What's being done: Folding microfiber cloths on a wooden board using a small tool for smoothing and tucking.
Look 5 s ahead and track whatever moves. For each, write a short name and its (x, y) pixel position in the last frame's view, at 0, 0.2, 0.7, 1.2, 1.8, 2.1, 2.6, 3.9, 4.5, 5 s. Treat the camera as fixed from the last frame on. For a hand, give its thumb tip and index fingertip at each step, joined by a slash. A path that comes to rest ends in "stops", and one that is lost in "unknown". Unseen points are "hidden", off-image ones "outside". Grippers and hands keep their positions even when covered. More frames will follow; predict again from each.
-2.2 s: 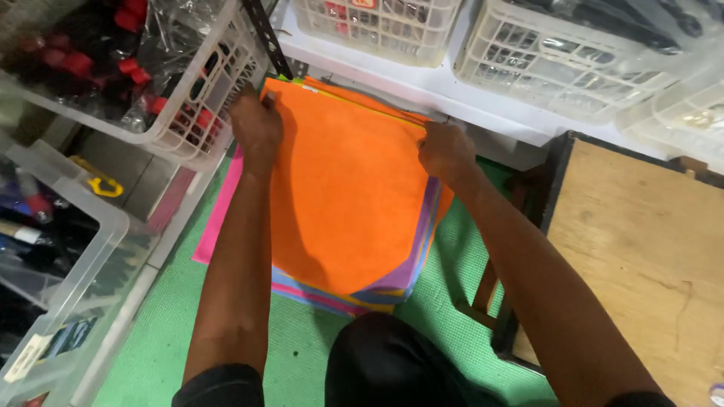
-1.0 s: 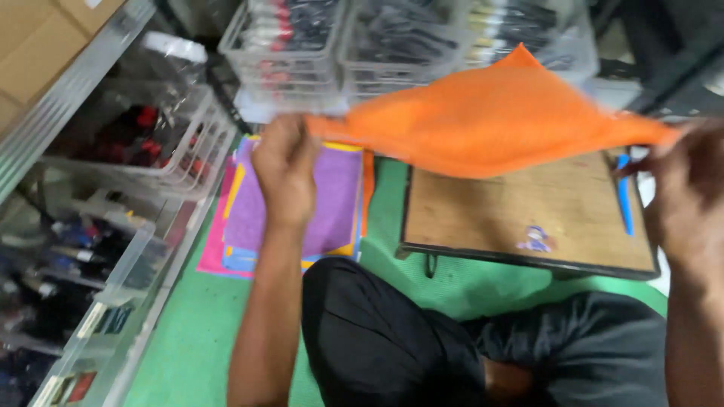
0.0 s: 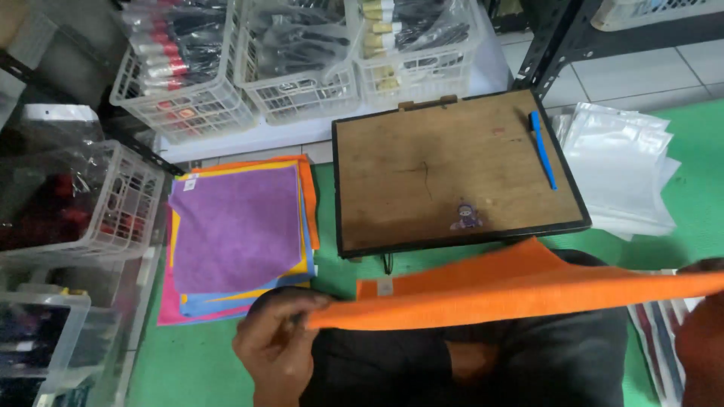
orange microfiber cloth: (498, 292) (453, 250) (416, 175) (405, 181) (481, 231) (436, 210) (411, 167) (424, 171) stops
small blue brush: (542, 149) (542, 149) (542, 149) (542, 149) (542, 149) (542, 149) (520, 117) (351, 145) (378, 153) (416, 157)
left hand: (318, 317)/(317, 309) (321, 185)/(318, 179) (333, 137)/(331, 136) (418, 139)/(422, 127) (326, 173)/(325, 164) (346, 142)/(338, 155) (341, 143)/(337, 122) (351, 163)/(342, 142) (355, 163)/(346, 143) (358, 167)/(351, 146)
right hand: (694, 257)/(671, 253) (586, 131)/(598, 131) (471, 88)/(479, 95) (441, 141)/(448, 121) (669, 207)/(661, 194) (525, 115)/(529, 113) (519, 131)/(537, 115) (364, 167)/(360, 160) (388, 175)/(389, 180) (431, 182)/(433, 189)

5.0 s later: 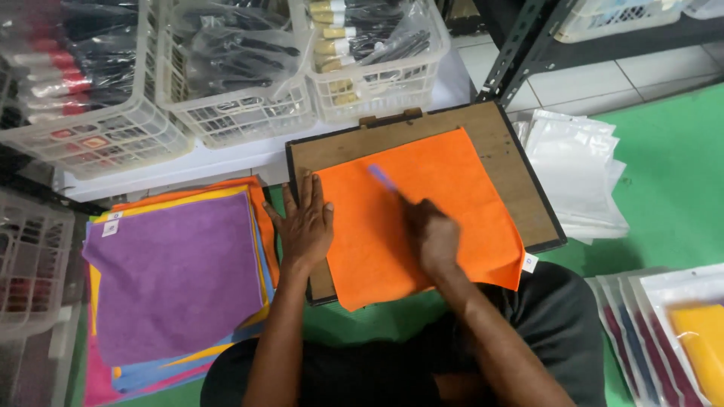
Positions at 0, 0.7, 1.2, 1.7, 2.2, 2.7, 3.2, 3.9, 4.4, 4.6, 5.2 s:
orange microfiber cloth: (415, 215) (415, 215) (415, 215) (409, 208) (415, 209) (400, 207) stops
small blue brush: (390, 187) (416, 179) (449, 147) (460, 127) (464, 120) (489, 163) (496, 190) (473, 198) (525, 196) (409, 228) (483, 163)
left hand: (327, 203)/(315, 179) (322, 204)/(311, 178) (321, 202)/(308, 178) (317, 174)/(311, 168) (330, 165)/(322, 140) (339, 198)/(324, 173) (346, 202)/(326, 174) (343, 204)/(332, 173) (354, 224)/(344, 195) (354, 221)/(344, 193) (321, 172)/(315, 155)
right hand: (411, 214)/(412, 220) (441, 199)/(433, 198) (464, 166)/(461, 168) (467, 145)/(473, 148) (457, 130)/(472, 127) (503, 183)/(500, 188) (508, 217)/(509, 217) (490, 228)/(489, 228) (535, 230)/(534, 223) (431, 255)/(424, 248) (489, 183)/(495, 181)

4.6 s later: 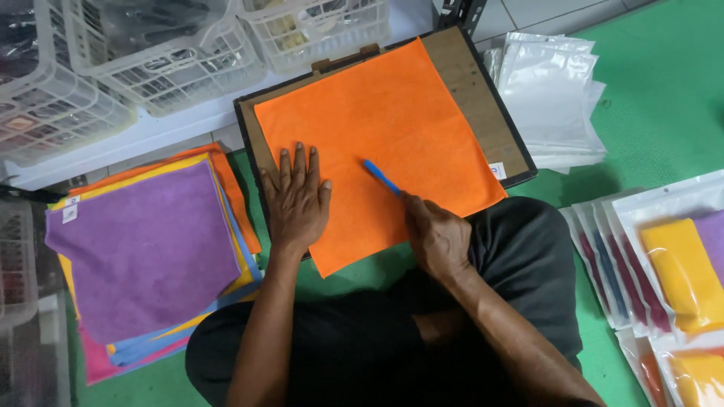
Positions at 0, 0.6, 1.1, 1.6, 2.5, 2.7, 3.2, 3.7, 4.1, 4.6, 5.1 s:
orange microfiber cloth: (377, 155) (378, 162) (379, 150) (377, 134) stops
small blue brush: (388, 183) (463, 107) (435, 53) (381, 159) (431, 185) (513, 175) (514, 169) (308, 146) (271, 69) (259, 70) (303, 175)
left hand: (326, 180)/(313, 151) (288, 130)/(279, 111) (262, 86)/(259, 88) (342, 181)/(323, 151) (348, 187)/(327, 155) (347, 186)/(328, 156) (342, 201)/(318, 164) (326, 239)/(321, 209) (322, 243)/(318, 214) (312, 243)/(309, 216) (272, 164)/(278, 127)
right hand: (409, 209)/(402, 202) (468, 127)/(474, 124) (447, 73)/(452, 76) (410, 185)/(405, 181) (447, 212)/(445, 197) (523, 203)/(526, 187) (536, 205)/(535, 185) (339, 137)/(324, 134) (295, 68)/(291, 65) (285, 69)/(282, 65) (333, 180)/(322, 179)

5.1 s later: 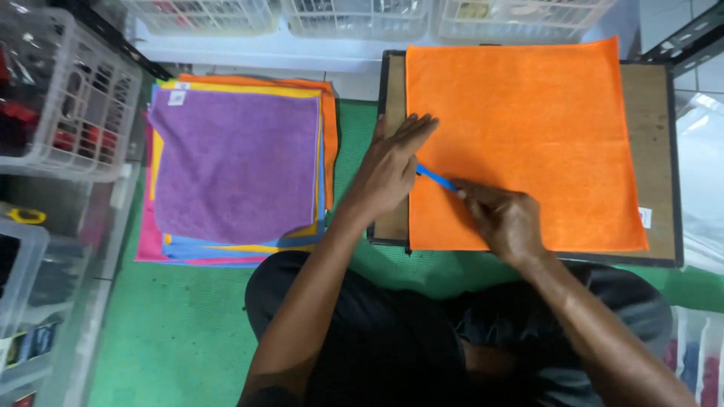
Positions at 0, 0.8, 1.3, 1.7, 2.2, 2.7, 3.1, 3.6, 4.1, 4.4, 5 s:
orange microfiber cloth: (523, 147) (523, 147) (524, 180) (608, 177) outside outside outside (564, 207) stops
small blue brush: (439, 180) (441, 261) (427, 287) (595, 260) outside hidden outside (693, 119) (684, 132) (484, 148) (637, 134)
left hand: (411, 154)/(441, 118) (401, 184)/(437, 162) (401, 190)/(439, 173) (455, 177)/(462, 167) outside outside (511, 366)/(505, 356) (452, 127)/(452, 118) (434, 164)/(458, 131) (453, 169)/(449, 130) (436, 169)/(440, 132)
right hand: (471, 200)/(459, 193) (452, 289)/(466, 258) (455, 284)/(454, 285) (590, 281)/(597, 279) outside outside outside (691, 144)/(695, 143) (671, 170)/(672, 152) (494, 194)/(491, 160) (633, 196)/(634, 176)

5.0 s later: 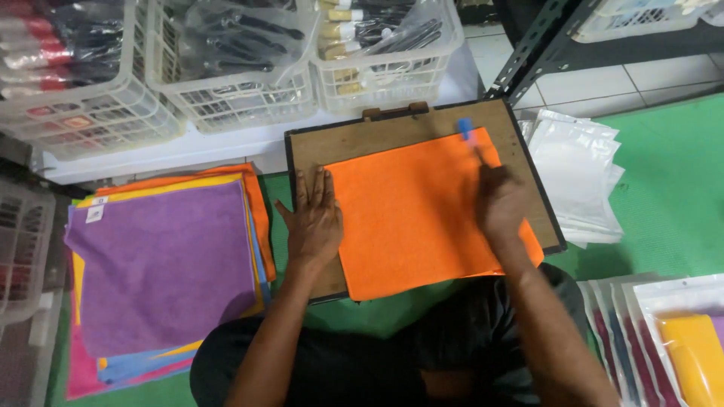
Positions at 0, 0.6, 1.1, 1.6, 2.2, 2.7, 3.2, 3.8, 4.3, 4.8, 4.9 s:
orange microfiber cloth: (428, 215) (428, 215) (428, 215) (423, 218) (432, 212) (419, 202) stops
small blue brush: (472, 141) (432, 171) (395, 162) (486, 144) (454, 124) (526, 146) (549, 165) (482, 170) (534, 196) (528, 200) (465, 207)
left hand: (334, 206)/(328, 175) (333, 209)/(327, 178) (333, 206)/(328, 174) (341, 187)/(331, 172) (350, 170)/(340, 148) (353, 189)/(343, 161) (350, 189)/(339, 160) (351, 192)/(339, 164) (356, 199)/(347, 169) (375, 220)/(359, 188) (374, 220)/(360, 189)
right hand: (487, 186)/(483, 172) (452, 195)/(450, 205) (416, 195)/(405, 168) (482, 166)/(494, 160) (464, 148)/(463, 134) (533, 177)/(531, 156) (556, 191)/(547, 197) (493, 201)/(489, 183) (541, 225)/(540, 207) (531, 227)/(525, 228) (485, 235)/(473, 238)

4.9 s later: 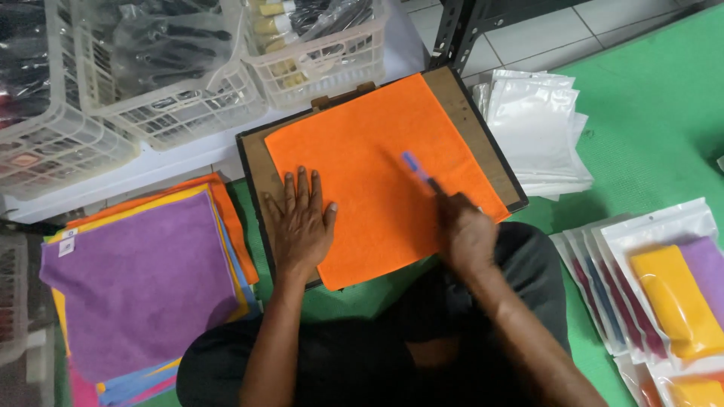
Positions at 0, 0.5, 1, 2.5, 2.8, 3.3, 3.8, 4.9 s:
orange microfiber cloth: (380, 181) (380, 181) (380, 181) (380, 181) (380, 181) (380, 181) (380, 181) (371, 166)
small blue brush: (422, 173) (440, 181) (437, 199) (395, 197) (328, 207) (268, 102) (253, 103) (462, 104)
left hand: (333, 202)/(316, 173) (336, 201)/(318, 171) (357, 219)/(338, 184) (372, 277)/(341, 223) (334, 260)/(333, 240) (329, 260)/(327, 249) (323, 260)/(320, 247) (329, 268)/(325, 252)
right hand: (445, 198)/(436, 203) (453, 217)/(451, 206) (455, 238)/(451, 223) (436, 217)/(414, 200) (360, 201)/(339, 198) (296, 100)/(279, 95) (284, 104)/(262, 96) (479, 120)/(485, 120)

